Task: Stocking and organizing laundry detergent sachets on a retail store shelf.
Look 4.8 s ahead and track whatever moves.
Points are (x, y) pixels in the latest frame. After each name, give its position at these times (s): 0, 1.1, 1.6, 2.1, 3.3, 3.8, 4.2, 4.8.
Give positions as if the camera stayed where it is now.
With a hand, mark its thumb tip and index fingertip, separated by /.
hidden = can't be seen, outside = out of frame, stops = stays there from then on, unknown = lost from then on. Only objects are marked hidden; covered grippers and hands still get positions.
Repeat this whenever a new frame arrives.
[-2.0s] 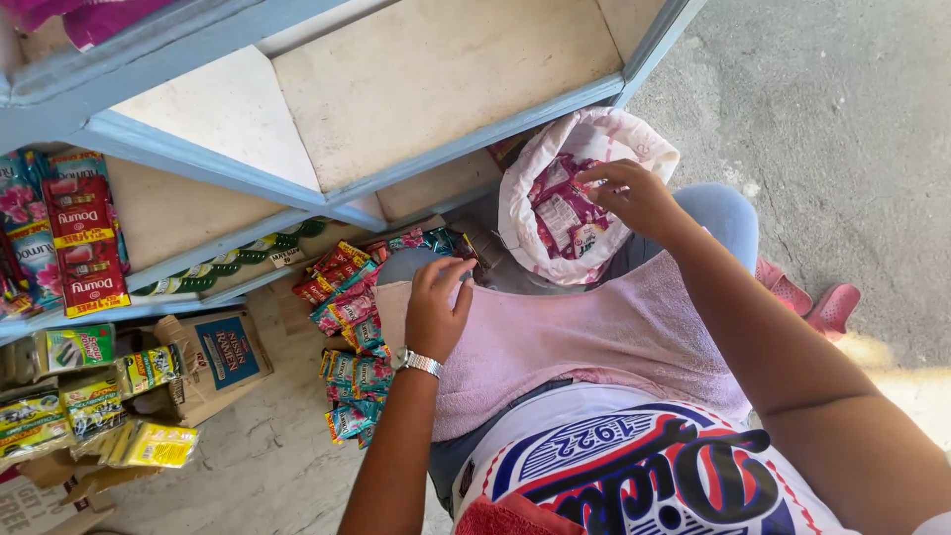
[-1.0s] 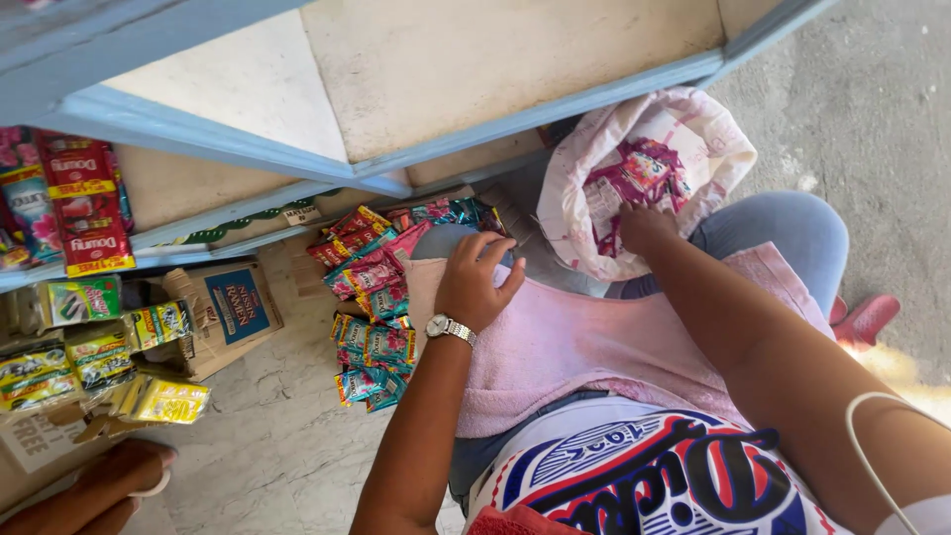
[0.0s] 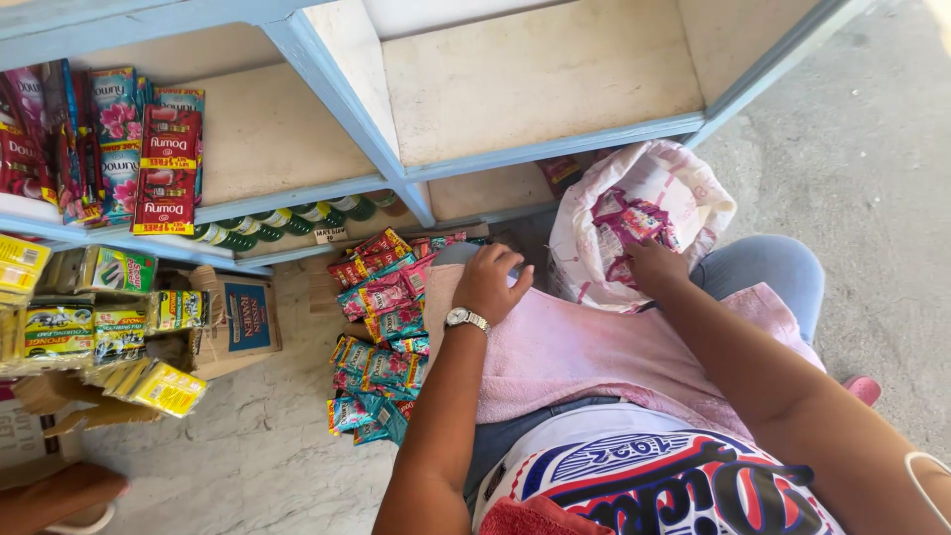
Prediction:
magenta Surf detergent sachet strip: hidden (681, 252) (724, 378) (628, 329) (662, 337) (635, 363) (612, 344) (587, 330)
left hand: (529, 270)/(518, 263) (532, 361)/(537, 359) (559, 272)/(588, 293) (499, 267)/(509, 252) (644, 371)/(637, 336) (617, 343)/(623, 328) (575, 328)/(580, 305) (568, 330)/(564, 304)
right hand: (631, 263)/(627, 253) (717, 210)/(725, 188) (762, 401)/(752, 384) (810, 431)/(792, 421) (701, 313)/(705, 290) (679, 329)/(671, 305) (650, 376)/(643, 319) (619, 338)/(618, 327)

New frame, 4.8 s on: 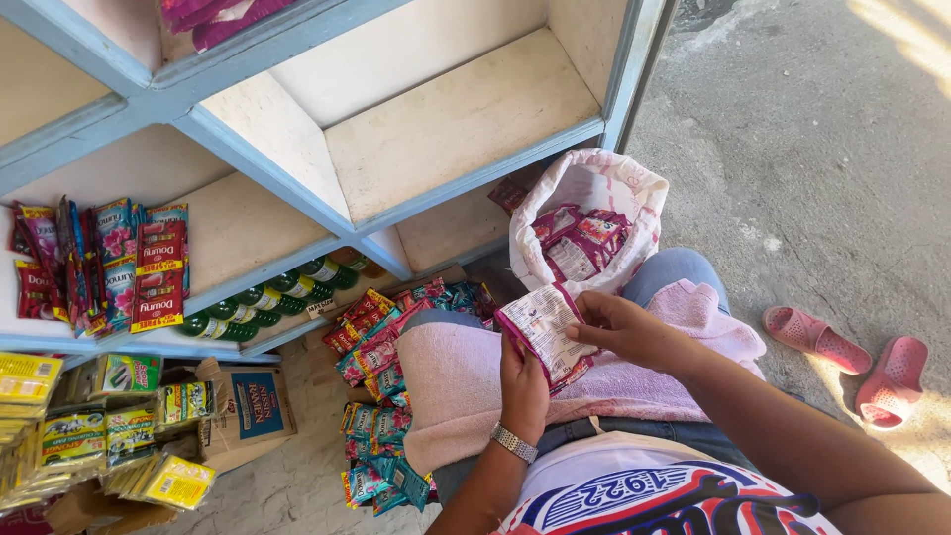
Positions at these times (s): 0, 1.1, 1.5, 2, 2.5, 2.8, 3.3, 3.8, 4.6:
magenta Surf detergent sachet strip: (547, 334) (548, 346) (583, 371) (591, 356) (547, 331) (528, 333) (577, 352) (568, 335) (530, 318)
left hand: (532, 339)/(526, 317) (517, 331)/(529, 322) (560, 346)/(565, 331) (563, 337)/(544, 310) (510, 311)/(545, 307) (498, 317)/(496, 292) (568, 341)/(561, 301) (555, 344)/(550, 325) (536, 363)/(522, 321)
right hand: (571, 333)/(573, 324) (563, 353)/(544, 288) (562, 336)/(558, 315) (575, 326)/(575, 308) (567, 384)/(557, 348) (564, 383)/(559, 342) (583, 316)/(579, 314) (578, 314)/(566, 309) (558, 323)/(551, 296)

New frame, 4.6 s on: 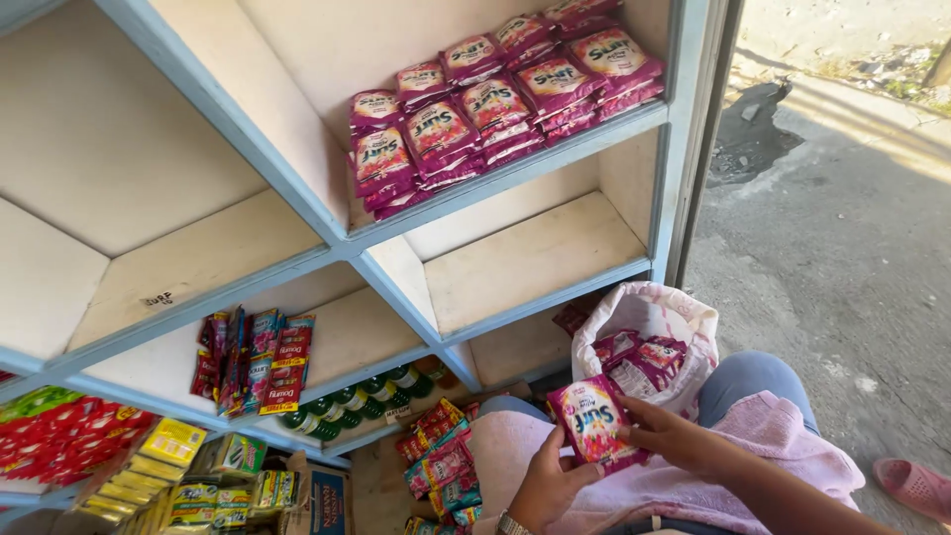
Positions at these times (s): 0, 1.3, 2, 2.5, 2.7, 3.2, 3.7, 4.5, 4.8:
magenta Surf detergent sachet strip: (593, 421) (515, 281) (363, 89) (376, 116) (372, 112) (368, 97) hidden hidden hidden
left hand: (600, 466)/(586, 424) (509, 319)/(505, 289) (360, 115)/(361, 97) (363, 131)/(352, 122) (364, 130)/(356, 119) (437, 217)/(439, 190) (510, 380)/(512, 364) (518, 367)/(518, 358) (521, 362)/(521, 353)
right hand: (621, 429)/(614, 403) (564, 310)/(546, 276) (399, 94)/(393, 68) (403, 125)/(391, 113) (407, 130)/(384, 115) (463, 168)/(432, 153) (641, 317)/(631, 312) (619, 345)/(611, 339) (646, 309)/(639, 301)

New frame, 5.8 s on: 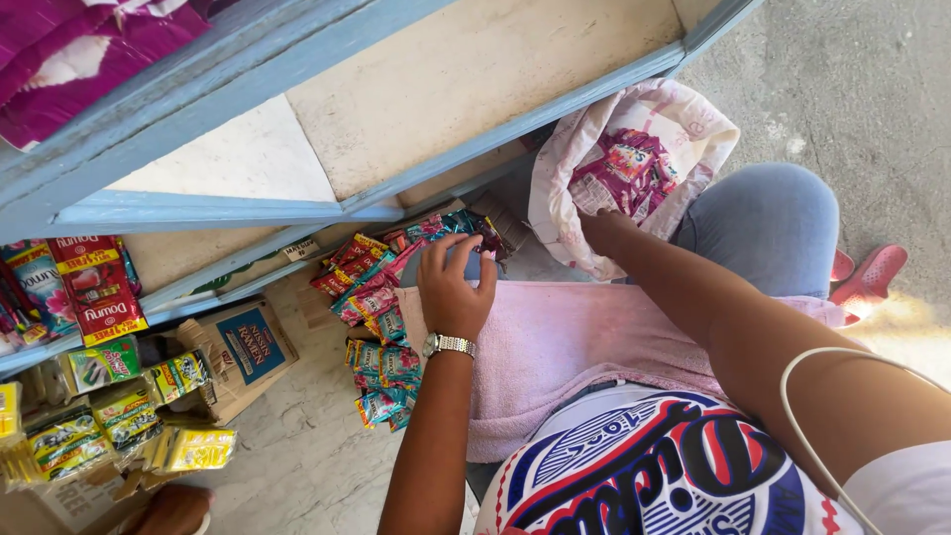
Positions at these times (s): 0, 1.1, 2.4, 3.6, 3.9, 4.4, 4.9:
magenta Surf detergent sachet strip: hidden hidden (629, 245) (615, 243) (622, 255) (646, 254) (662, 279)
left hand: (485, 254)/(477, 238) (487, 248)/(478, 241) (626, 243)/(615, 215) (595, 268)/(563, 225) (613, 279)/(591, 229) (617, 275)/(614, 258) (636, 296)/(635, 281)
right hand: (580, 238)/(565, 211) (612, 190)/(597, 184) (669, 239)/(653, 213) (654, 253)/(652, 250) (648, 251)/(638, 253) (664, 258)/(664, 249) (648, 315)/(639, 245)

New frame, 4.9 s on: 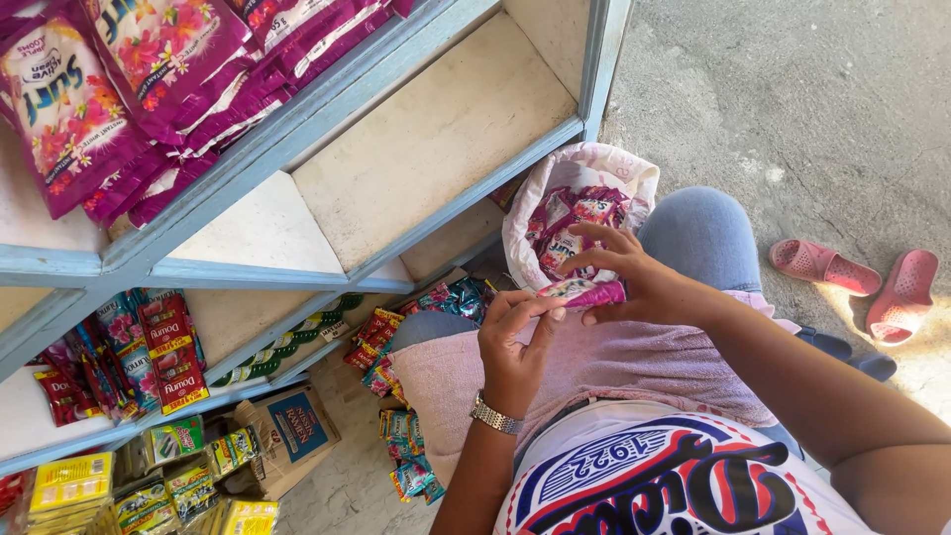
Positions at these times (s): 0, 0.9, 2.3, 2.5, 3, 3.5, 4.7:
magenta Surf detergent sachet strip: (582, 294) (598, 265) (501, 325) (510, 327) (526, 339) (529, 344) (558, 328)
left hand: (560, 310)/(557, 298) (587, 336)/(587, 331) (505, 328)/(501, 309) (520, 348)/(507, 319) (526, 339)/(525, 323) (501, 326)/(522, 321) (558, 349)/(544, 317)
right hand: (587, 328)/(561, 272) (618, 218)/(598, 218) (545, 357)/(526, 305) (539, 343)/(524, 277) (543, 352)/(533, 312) (543, 345)/(545, 338) (573, 335)/(566, 322)

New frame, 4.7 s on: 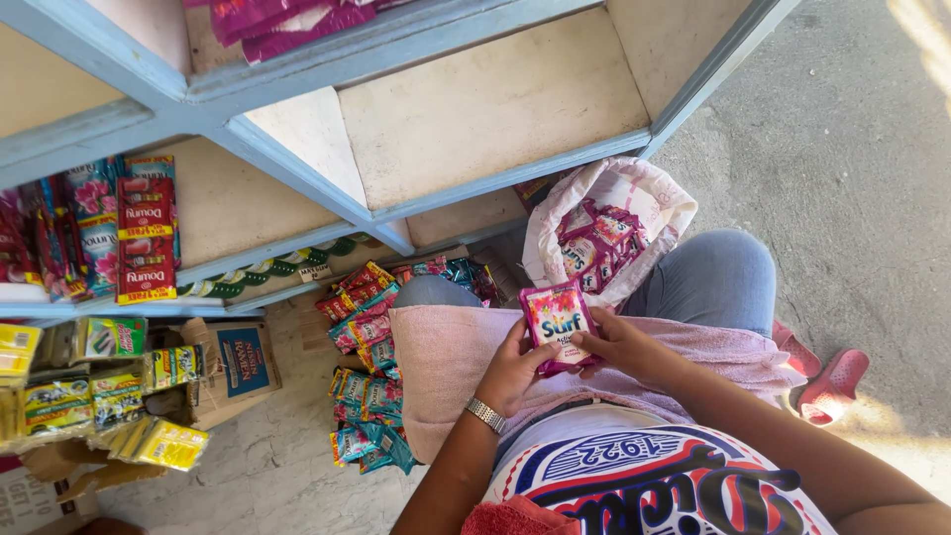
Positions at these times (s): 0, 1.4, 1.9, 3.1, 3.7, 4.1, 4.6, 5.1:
magenta Surf detergent sachet strip: (560, 327) outside outside outside outside hidden hidden hidden
left hand: (556, 346)/(545, 313) (453, 48)/outside outside outside (520, 323)/(514, 294) (571, 310)/(569, 285) (498, 281)/(507, 262) (495, 277)/(494, 265)
right hand: (575, 336)/(566, 324) outside outside outside (703, 181)/(679, 166) (622, 229)/(612, 227) (574, 207)/(567, 207) (573, 262)/(579, 256)

